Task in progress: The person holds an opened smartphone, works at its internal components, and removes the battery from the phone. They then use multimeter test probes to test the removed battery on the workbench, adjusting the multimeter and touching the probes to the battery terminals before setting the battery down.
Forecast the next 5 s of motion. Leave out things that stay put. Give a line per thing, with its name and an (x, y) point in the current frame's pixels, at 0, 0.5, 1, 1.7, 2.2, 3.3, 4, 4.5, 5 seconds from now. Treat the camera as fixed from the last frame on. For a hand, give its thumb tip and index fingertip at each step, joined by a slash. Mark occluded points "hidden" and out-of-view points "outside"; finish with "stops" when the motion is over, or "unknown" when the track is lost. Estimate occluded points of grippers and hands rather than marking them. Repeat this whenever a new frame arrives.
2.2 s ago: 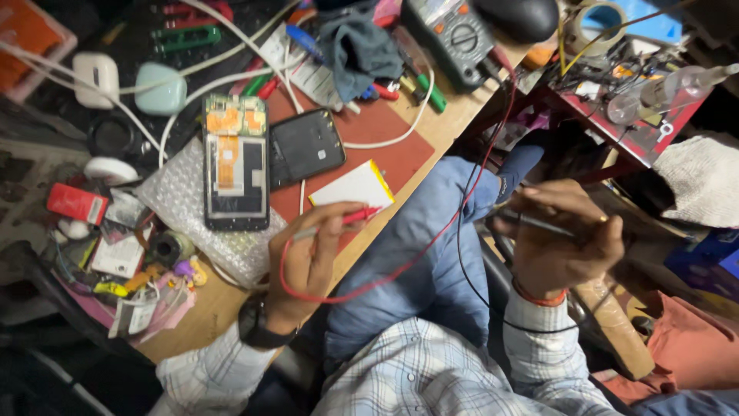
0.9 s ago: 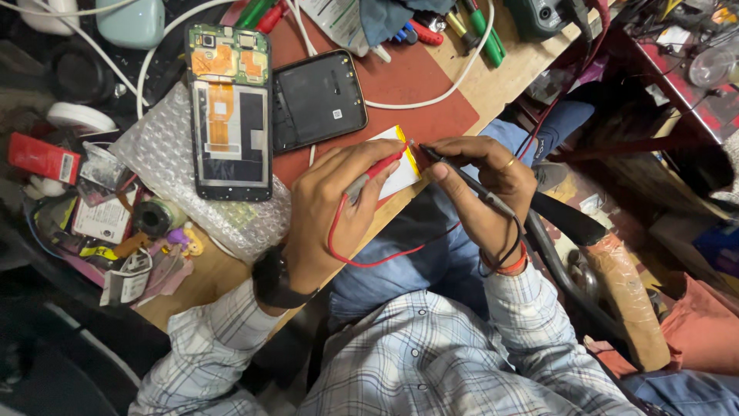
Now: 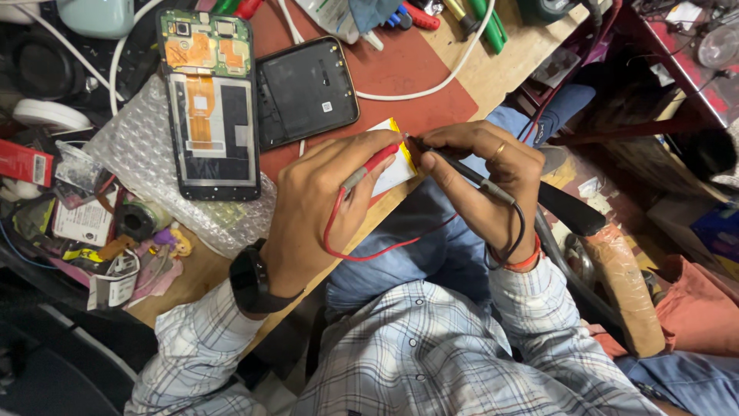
black multimeter probe: (465, 172) (469, 176) (478, 179) (513, 60) (556, 133) (487, 171) (463, 170) stops
right hand: (428, 156)/(432, 138) (430, 158)/(433, 138) (446, 156)/(443, 134) (525, 2)/outside (537, 69)/(551, 26) (454, 162)/(470, 148) (428, 163)/(439, 144) stops

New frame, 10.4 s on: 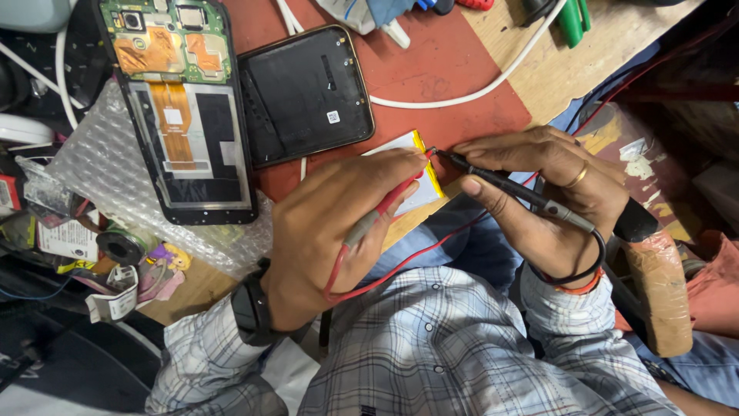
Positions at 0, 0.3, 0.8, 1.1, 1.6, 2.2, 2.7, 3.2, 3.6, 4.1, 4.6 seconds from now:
black multimeter probe: (515, 190) (516, 191) (517, 193) (513, 196) (508, 197) (509, 196) (508, 194) (509, 196) (510, 196) (509, 200) outside
left hand: (406, 192)/(410, 158) (405, 195)/(412, 160) (409, 191)/(416, 163) (400, 197)/(415, 169) (402, 197)/(413, 171) (403, 203)/(412, 175) (403, 201)/(412, 173) (400, 201)/(413, 177) (398, 205)/(415, 175) (390, 204)/(408, 177) (395, 207)/(410, 180)
right hand: (465, 180)/(486, 156) (465, 183)/(487, 162) (466, 186)/(483, 161) (462, 187)/(479, 161) (457, 189)/(474, 161) (457, 188)/(474, 162) (459, 188)/(477, 164) (458, 187)/(477, 163) (457, 190)/(476, 164) (460, 192)/(474, 166) outside

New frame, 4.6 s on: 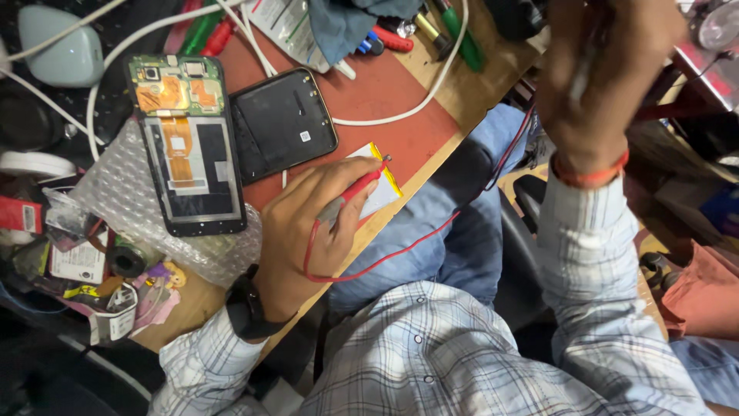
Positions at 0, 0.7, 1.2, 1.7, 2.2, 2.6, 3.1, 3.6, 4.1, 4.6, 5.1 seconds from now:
red multimeter probe: (351, 192) (347, 191) (340, 188) (339, 188) (343, 188) (342, 189) (342, 191) (340, 193) (337, 198) stops
black multimeter probe: (589, 58) (589, 93) (513, 178) (449, 205) (443, 200) (443, 199) (445, 199) (618, 84) (535, 15) (627, 178) (452, 223)
left hand: (363, 188)/(370, 162) (364, 189)/(368, 165) (357, 182)/(358, 160) (353, 185)/(360, 161) (355, 184)/(363, 163) (355, 185)/(363, 164) (355, 186)/(361, 165) (357, 190)/(360, 169) (352, 195)/(356, 174) stops
right hand: (563, 12)/outside (533, 45)/(551, 26) (539, 221)/(539, 135) (419, 192)/(430, 175) (411, 187)/(420, 167) (410, 187)/(418, 169) (411, 189)/(416, 171) (569, 15)/outside outside (621, 93)/(623, 39) (420, 203)/(434, 186)

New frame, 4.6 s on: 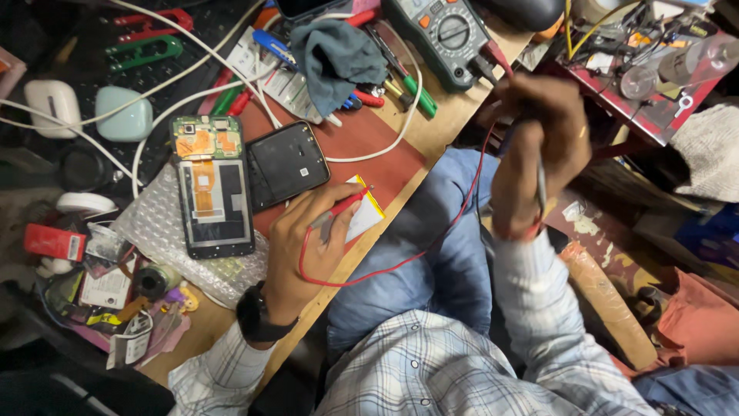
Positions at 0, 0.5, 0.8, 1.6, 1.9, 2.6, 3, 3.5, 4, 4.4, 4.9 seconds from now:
white phone battery with yellow edge: (357, 213) (357, 213) (357, 213) (357, 213) (357, 213) (357, 213) (357, 213) (362, 218) (352, 222) (352, 232) (365, 248)
red multimeter probe: (339, 208) (338, 208) (338, 206) (338, 207) (339, 207) (340, 209) (375, 255) (584, 186) hidden hidden hidden
black multimeter probe: (539, 168) (432, 227) (419, 219) (417, 217) (418, 215) (417, 216) (448, 350) (664, 231) hidden hidden hidden
left hand: (351, 205)/(353, 188) (350, 204)/(350, 188) (350, 204)/(351, 189) (351, 204)/(350, 187) (351, 205)/(353, 188) (353, 206)/(354, 187) (370, 252)/(377, 218) (387, 244)/(359, 196) (369, 241)/(341, 190) (375, 245)/(339, 196) (393, 267)/(356, 208)
right hand: (521, 112)/(518, 82) (405, 214)/(415, 198) (393, 210)/(400, 195) (389, 207)/(395, 190) (389, 205)/(395, 189) (391, 205)/(396, 188) (400, 374)/(393, 339) (597, 216)/(582, 215) (533, 95)/(542, 82) (433, 18)/(484, 10) (451, 30)/outside

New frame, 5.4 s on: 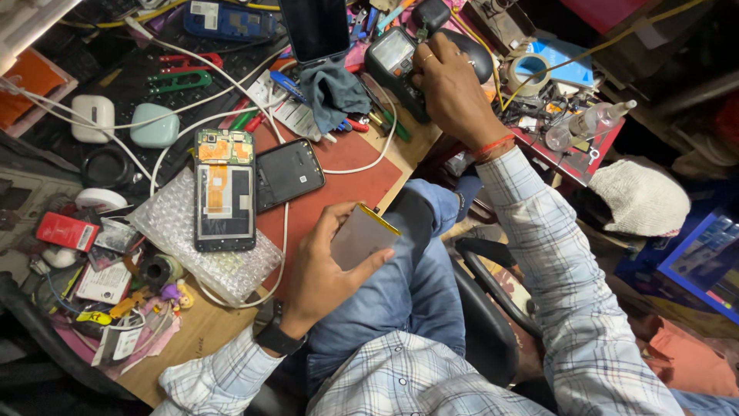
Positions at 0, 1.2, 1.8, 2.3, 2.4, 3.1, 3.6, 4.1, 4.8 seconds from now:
white phone battery with yellow edge: (363, 239) (438, 363) (405, 273) (368, 249) (370, 248) (332, 240) (352, 234) (368, 224) (427, 203)
left hand: (385, 249)/(360, 207) outside/(417, 402) (384, 290)/(378, 274) (348, 231)/(348, 227) (347, 230)/(351, 221) (298, 210)/(376, 189) (288, 208)/(376, 191) (367, 237)/(381, 196) (300, 188)/(245, 155)
right hand: (416, 80)/(421, 67) (544, 342)/(539, 355) (413, 302)/(423, 265) (396, 269)/(390, 260) (400, 266)/(391, 258) (354, 292)/(366, 251) (386, 250)/(397, 219) (411, 238)/(415, 218) (435, 224)/(442, 218)

